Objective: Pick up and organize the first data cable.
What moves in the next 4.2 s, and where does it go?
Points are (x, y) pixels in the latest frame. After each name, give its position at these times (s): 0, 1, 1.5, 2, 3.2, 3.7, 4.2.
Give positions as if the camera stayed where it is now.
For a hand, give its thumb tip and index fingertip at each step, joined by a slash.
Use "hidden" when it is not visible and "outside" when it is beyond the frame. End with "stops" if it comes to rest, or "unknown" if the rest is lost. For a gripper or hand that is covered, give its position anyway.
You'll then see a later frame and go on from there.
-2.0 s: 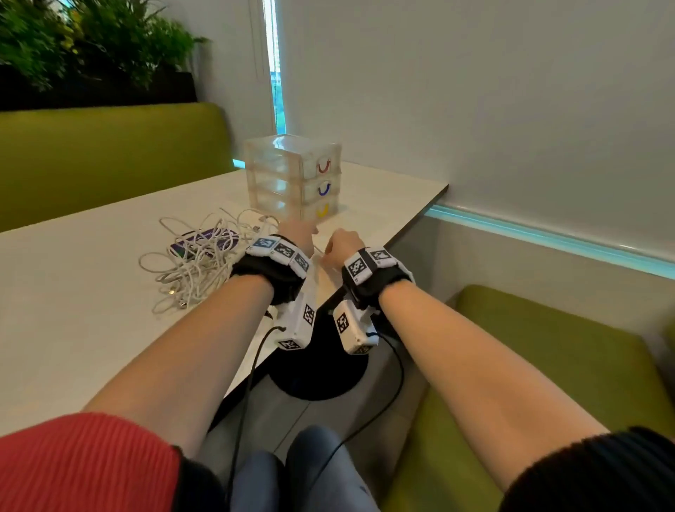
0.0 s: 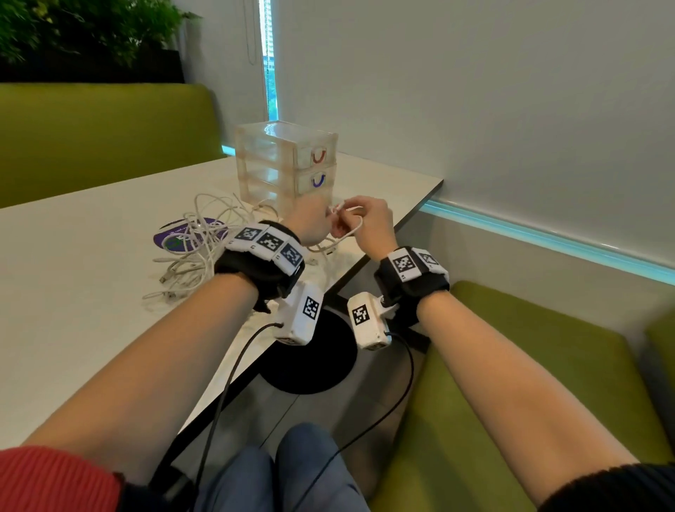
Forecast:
white data cable: (353, 228) (386, 174) (379, 145) (380, 206) (364, 232) (401, 218) (409, 232)
left hand: (334, 211)/(327, 226) (358, 146)/(369, 159) (351, 120)/(365, 133) (363, 155)/(370, 178) (330, 209)/(322, 226) (380, 135)/(387, 158) (376, 150)/(391, 170)

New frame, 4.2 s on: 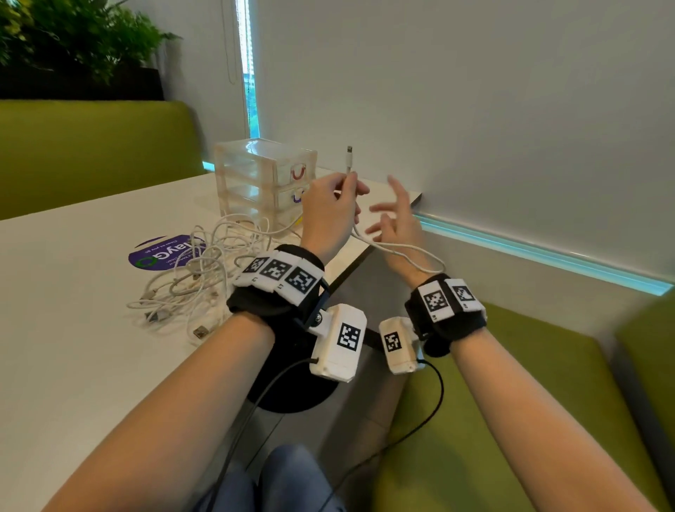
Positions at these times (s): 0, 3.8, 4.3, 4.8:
white data cable: (385, 246) (338, 260) (348, 249) (336, 260)
tangled pile of white cables: (198, 277) (233, 232) (240, 244) (279, 271)
left hand: (351, 168)/(366, 187) (295, 209)/(289, 213) (287, 229)/(280, 239) (278, 238)/(276, 247)

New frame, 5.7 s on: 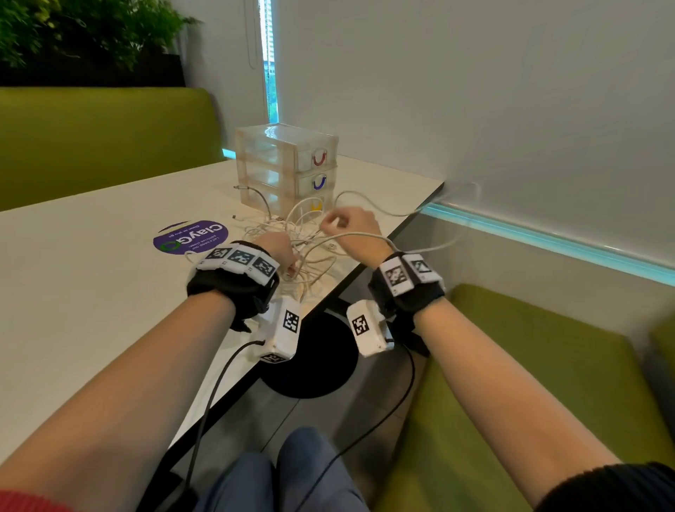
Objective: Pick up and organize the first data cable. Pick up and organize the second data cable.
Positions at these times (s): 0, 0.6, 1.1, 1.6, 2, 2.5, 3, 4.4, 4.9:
white data cable: (364, 234) (355, 248) (347, 258) (356, 251) (381, 253) (343, 374) (470, 151) (493, 269) (400, 370)
tangled pile of white cables: (301, 243) (304, 250) (304, 256) (306, 250) (320, 258) (297, 277) stops
left hand: (294, 256)/(285, 263) (301, 255)/(289, 263) (298, 253)/(292, 252) (285, 249)/(275, 260) (289, 197)/(279, 201) (281, 194)/(270, 199) (466, 178)/(470, 191) (443, 230)/(448, 244) (420, 271)/(426, 258)
right hand: (320, 219)/(321, 225) (322, 218)/(333, 236) (300, 233)/(319, 221) (327, 213)/(327, 214) (358, 261)/(355, 265) (351, 380)/(339, 331) (422, 243)/(420, 264) (389, 297)/(385, 310) (408, 327)/(405, 290)

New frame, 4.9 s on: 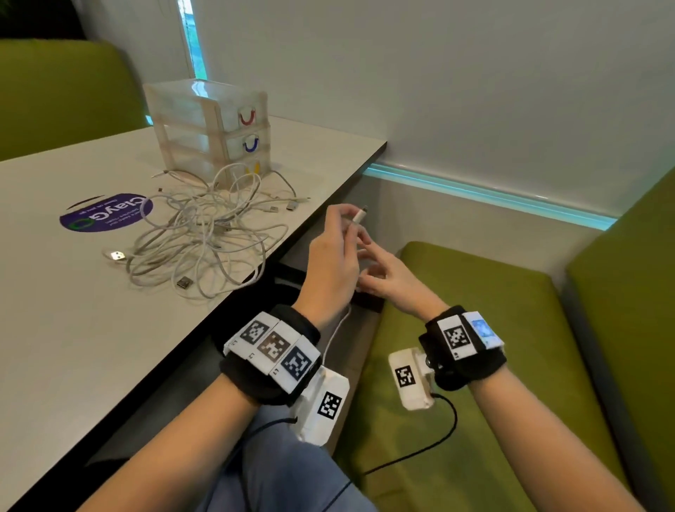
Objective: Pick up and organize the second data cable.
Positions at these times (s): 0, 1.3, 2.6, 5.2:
white data cable: (341, 322) (305, 271) (302, 268) hidden
left hand: (352, 224)/(357, 211) (287, 216)/(289, 214) (270, 216)/(269, 218) unknown
right hand: (348, 281)/(342, 246) (294, 218)/(295, 216) (308, 177)/(327, 193) (236, 207)/(244, 210)

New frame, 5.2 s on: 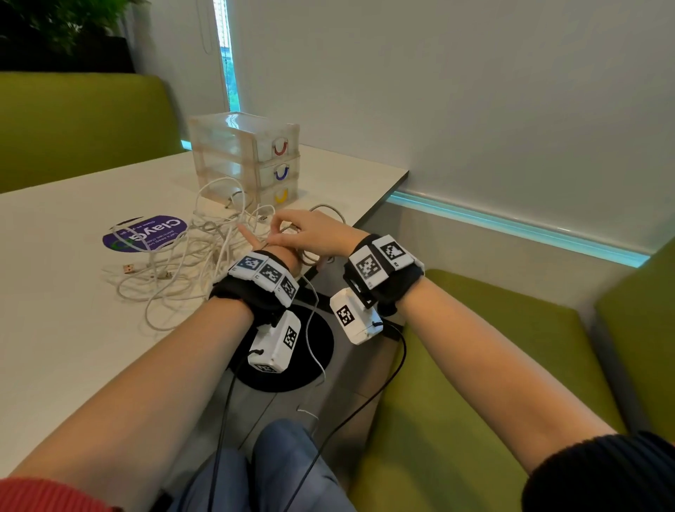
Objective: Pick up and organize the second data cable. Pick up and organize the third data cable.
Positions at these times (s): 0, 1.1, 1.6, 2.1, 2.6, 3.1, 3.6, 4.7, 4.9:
white data cable: hidden (310, 314) (310, 310) (310, 311) (308, 311) (349, 272) (340, 279) (355, 182) (349, 303)
grey data cable: (327, 209) (358, 219) (341, 182) (412, 135) (421, 190) (391, 151) (323, 155) (329, 162) (347, 196)
right hand: (269, 235)/(275, 238) (297, 231)/(301, 231) (345, 172)/(349, 193) (453, 118)/(445, 136) (431, 173)/(435, 180) (414, 135)/(419, 149) (355, 243)/(352, 247) (379, 240)/(362, 249) (383, 179)/(366, 184)

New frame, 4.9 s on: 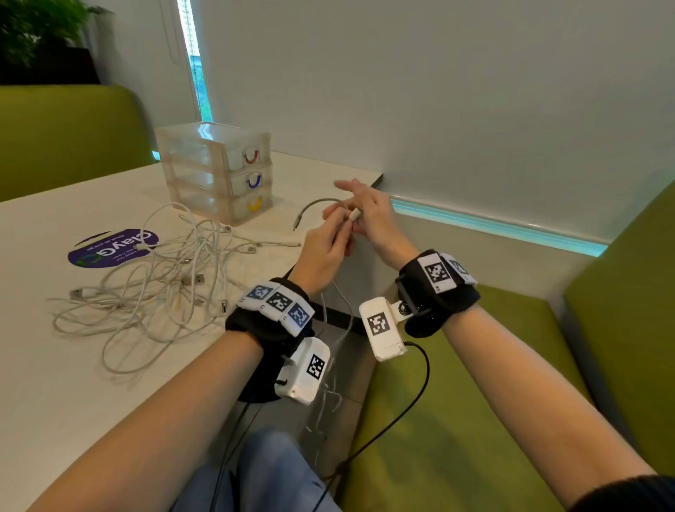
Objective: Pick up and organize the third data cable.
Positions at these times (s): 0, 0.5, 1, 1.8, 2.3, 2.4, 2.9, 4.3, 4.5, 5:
white data cable: (324, 306) (337, 301) (335, 318) (341, 339) (286, 287) (287, 291) (288, 300) (284, 335) stops
grey data cable: (316, 202) (326, 175) (337, 184) (338, 193) (286, 210) (288, 218) (291, 231) (286, 239) (285, 238) (279, 235)
white data cable: (280, 244) (280, 244) (280, 244) (280, 244) (296, 225) (299, 222) (311, 207) (337, 272) (302, 288) (298, 251)
left hand: (348, 220)/(356, 224) (328, 194)/(345, 196) (333, 189)/(348, 211) (328, 192)/(332, 210) (277, 215)/(286, 221) (279, 221)/(286, 233) (281, 229)/(274, 245) (278, 240)/(282, 254) (274, 239)/(280, 254) (268, 240)/(269, 253)
right hand: (350, 184)/(335, 189) (333, 230)/(324, 233) (337, 249)/(321, 272) (324, 258)/(312, 275) (286, 241)/(292, 245) (286, 241)/(291, 243) (363, 184)/(358, 184) (362, 191)/(369, 200) (280, 264)/(294, 269) (300, 248)/(305, 250)

